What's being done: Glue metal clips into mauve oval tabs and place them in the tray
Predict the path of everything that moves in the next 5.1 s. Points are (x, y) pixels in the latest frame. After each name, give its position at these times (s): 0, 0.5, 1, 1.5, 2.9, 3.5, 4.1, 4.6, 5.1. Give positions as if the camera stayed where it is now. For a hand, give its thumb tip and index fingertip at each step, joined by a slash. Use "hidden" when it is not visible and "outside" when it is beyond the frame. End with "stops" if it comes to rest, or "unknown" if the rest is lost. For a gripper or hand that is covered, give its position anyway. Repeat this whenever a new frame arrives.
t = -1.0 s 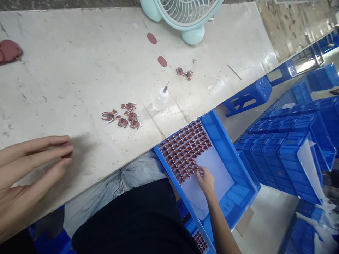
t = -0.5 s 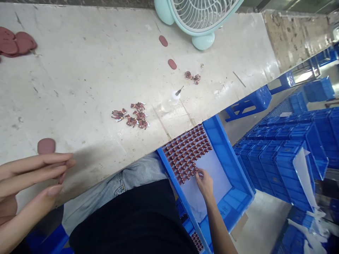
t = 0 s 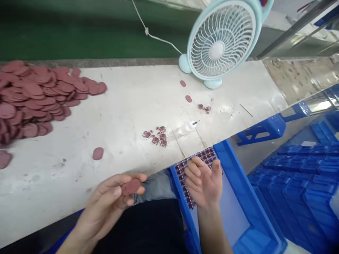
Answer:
clear plastic glue bottle: (185, 129) (190, 149) (189, 167) (188, 190) (195, 126) stops
mauve oval tab: (131, 187) (134, 181) (138, 180) (137, 180) (120, 177) (105, 179) (114, 181) (122, 179) (122, 183)
small metal clip: hidden hidden hidden hidden hidden (139, 135) (119, 178) (127, 175) (127, 178)
left hand: (126, 185)/(131, 180) (129, 181)/(136, 173) (133, 181)/(140, 173) (133, 181)/(139, 172) (113, 179)/(120, 169) (97, 181)/(105, 171) (110, 185)/(113, 176) (121, 181)/(124, 188) (120, 187)/(122, 191)
right hand: (214, 158)/(192, 160) (188, 143)/(174, 143) unknown

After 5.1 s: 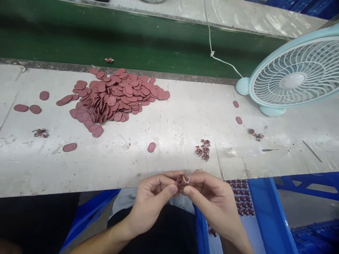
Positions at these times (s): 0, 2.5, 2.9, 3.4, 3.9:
mauve oval tab: (180, 183) (233, 225) (236, 226) hidden hidden
small metal clip: (185, 181) (234, 224) (238, 225) hidden hidden
mauve oval tab: (151, 147) hidden hidden (152, 168) hidden
bunch of metal clips: (109, 60) (109, 60) (109, 60) (109, 60) (178, 59)
right hand: (186, 190)/(184, 184) (230, 223)/(232, 221) (234, 223)/(237, 222) (189, 127)/(181, 119) (172, 64)/(176, 60)

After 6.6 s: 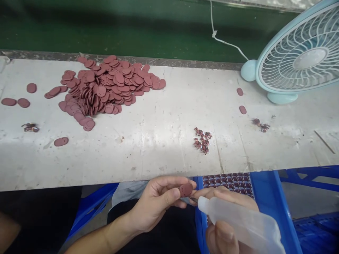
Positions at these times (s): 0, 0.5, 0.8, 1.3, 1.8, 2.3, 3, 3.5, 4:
mauve oval tab: (185, 190) (176, 183) (171, 179) (166, 178) (175, 186) (177, 186) (180, 189) (200, 193) (215, 202)
small metal clip: hidden hidden hidden (219, 153) (183, 184) (183, 184) (188, 186) (209, 190) (223, 201)
handful of mauve oval tabs: hidden hidden hidden hidden hidden hidden hidden (77, 110) (120, 132)
left hand: (181, 190)/(188, 183) (171, 182)/(178, 174) (165, 178)/(172, 170) (163, 178)/(169, 170) (171, 190)/(173, 180) (173, 189)/(173, 195) (175, 194)/(176, 195) (84, 105)/(76, 95) (125, 141)/(126, 129)

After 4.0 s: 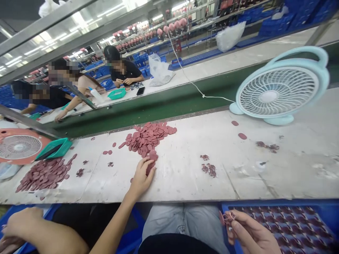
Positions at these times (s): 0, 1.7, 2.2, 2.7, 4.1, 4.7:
clear plastic glue bottle: (253, 169) (253, 169) (253, 169) (253, 169) (220, 198) (226, 196)
mauve oval tab: (222, 218) outside outside hidden hidden hidden
small metal clip: (229, 217) outside outside hidden hidden hidden
handful of mauve oval tabs: (151, 162) hidden (175, 169) stops
right hand: (232, 225)/(227, 213) outside outside outside (232, 192)/(210, 189) (242, 196)/(216, 187)

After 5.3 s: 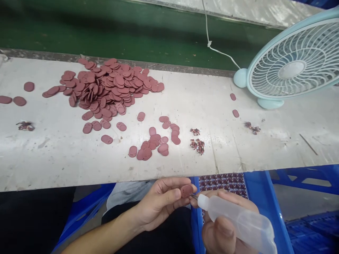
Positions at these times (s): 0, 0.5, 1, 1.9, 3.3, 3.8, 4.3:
clear plastic glue bottle: (236, 205) (234, 221) (230, 220) (239, 145) stops
mauve oval tab: (186, 190) (185, 190) (183, 189) (168, 180) (171, 186) (174, 187) (174, 185)
left hand: (182, 192)/(190, 182) (181, 191)/(188, 181) (179, 189)/(186, 181) (163, 179)/(170, 170) (167, 189)/(170, 179) (172, 190)/(170, 193) (172, 190)/(171, 194)

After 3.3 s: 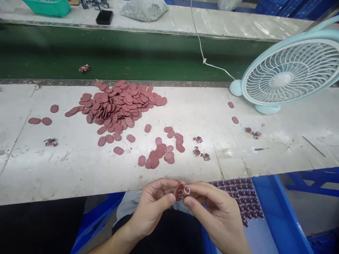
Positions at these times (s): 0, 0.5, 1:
left hand: (176, 195)/(177, 185) (180, 195)/(179, 198) (180, 196)/(179, 200)

